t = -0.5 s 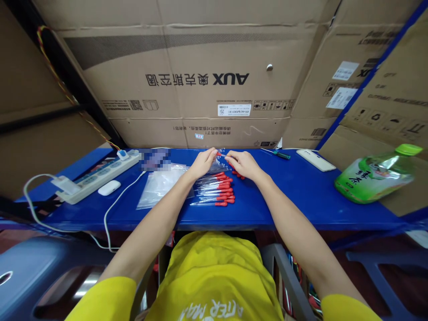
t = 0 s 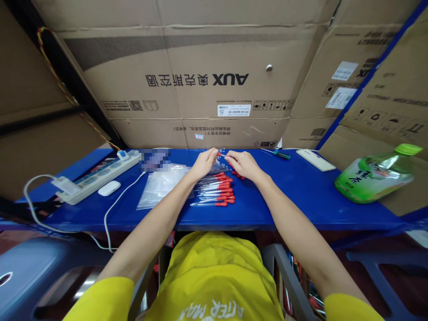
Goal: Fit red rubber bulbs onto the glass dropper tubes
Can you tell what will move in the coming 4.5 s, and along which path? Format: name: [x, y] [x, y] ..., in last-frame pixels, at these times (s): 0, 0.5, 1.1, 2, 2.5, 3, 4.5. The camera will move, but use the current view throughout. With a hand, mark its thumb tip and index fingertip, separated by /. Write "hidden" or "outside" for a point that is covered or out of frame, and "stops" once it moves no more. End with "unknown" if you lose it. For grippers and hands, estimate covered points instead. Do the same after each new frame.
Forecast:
red rubber bulb: [219, 154] [218, 152] [219, 157] [214, 150] [207, 156] [220, 140] [215, 145]
clear glass dropper tube: [226, 158] [224, 156] [225, 160] [223, 156] [215, 161] [227, 150] [223, 154]
left hand: [221, 150]/[215, 161] [218, 147]/[214, 159] [220, 150]/[214, 161] [195, 132]/[207, 140] [179, 134]/[193, 139] [194, 132]/[198, 123] [206, 157]/[202, 136]
right hand: [225, 158]/[228, 164] [222, 155]/[224, 163] [222, 159]/[225, 164] [221, 157]/[223, 162] [215, 162]/[216, 167] [226, 150]/[225, 158] [222, 153]/[223, 161]

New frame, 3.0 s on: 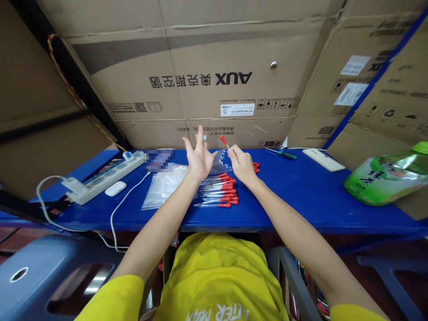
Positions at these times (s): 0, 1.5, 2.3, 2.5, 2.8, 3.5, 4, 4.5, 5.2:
red rubber bulb: [223, 140] [218, 145] [211, 159] [209, 161] [214, 160] [228, 160] [226, 171] [222, 175] hidden
clear glass dropper tube: [230, 151] [226, 154] [220, 163] [216, 163] [216, 165] [219, 168] [214, 175] [210, 177] hidden
left hand: [197, 132]/[201, 123] [209, 157]/[205, 136] [189, 138]/[194, 148] [189, 141]/[192, 151] [192, 143]/[194, 153] [194, 132]/[204, 136] [209, 150]/[206, 143] [205, 149]/[209, 161] [201, 155]/[208, 145]
right hand: [229, 150]/[229, 158] [225, 154]/[227, 161] [218, 163]/[221, 171] [216, 164]/[219, 171] [216, 165]/[218, 172] [216, 164]/[216, 170] [218, 177]/[218, 175] [220, 173]/[220, 172] [231, 170]/[231, 171]

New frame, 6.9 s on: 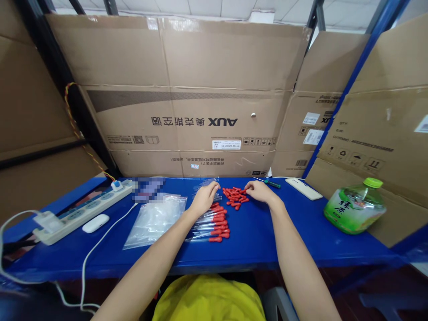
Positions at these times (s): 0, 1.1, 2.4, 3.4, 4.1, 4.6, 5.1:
red rubber bulb: hidden [251, 184] [224, 184] [224, 187] stops
right hand: [248, 192]/[245, 191] [248, 187]/[245, 183] [221, 185]/[225, 186] stops

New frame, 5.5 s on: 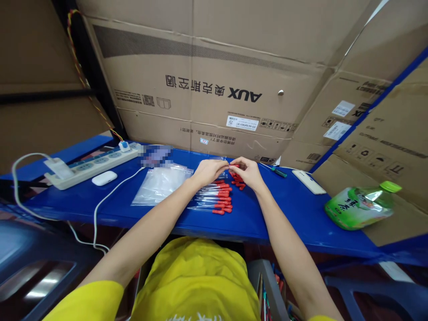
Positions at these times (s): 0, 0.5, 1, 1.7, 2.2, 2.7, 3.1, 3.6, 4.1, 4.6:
right hand: [228, 167]/[231, 165] [236, 163]/[236, 161] [236, 165]/[236, 164] [236, 167]/[237, 167] [235, 168]/[236, 168] [237, 164]/[237, 162] stops

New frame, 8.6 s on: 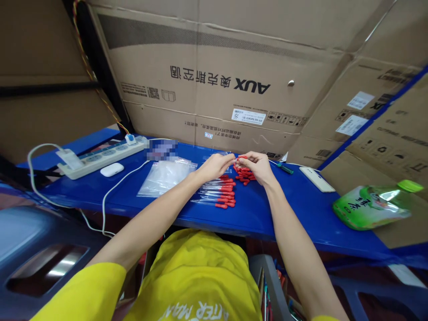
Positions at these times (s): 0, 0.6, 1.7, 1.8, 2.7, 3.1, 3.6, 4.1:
red rubber bulb: [241, 159] [249, 146] [227, 149] [228, 149] [219, 152] [214, 155] [217, 158] hidden
clear glass dropper tube: [234, 160] [238, 155] [231, 157] [231, 157] [223, 159] [219, 160] [220, 162] [223, 159]
left hand: [235, 162]/[232, 167] [235, 152]/[234, 158] [230, 145]/[230, 150] [230, 145]/[230, 151] [207, 127]/[213, 141] [197, 127]/[197, 147] [202, 131]/[200, 149] [205, 130]/[209, 145]
right hand: [238, 160]/[239, 160] [242, 150]/[239, 153] [230, 155]/[231, 165] [231, 155]/[231, 165] [224, 160]/[223, 164] [220, 160]/[218, 168] [218, 162]/[217, 165] [222, 158]/[222, 167]

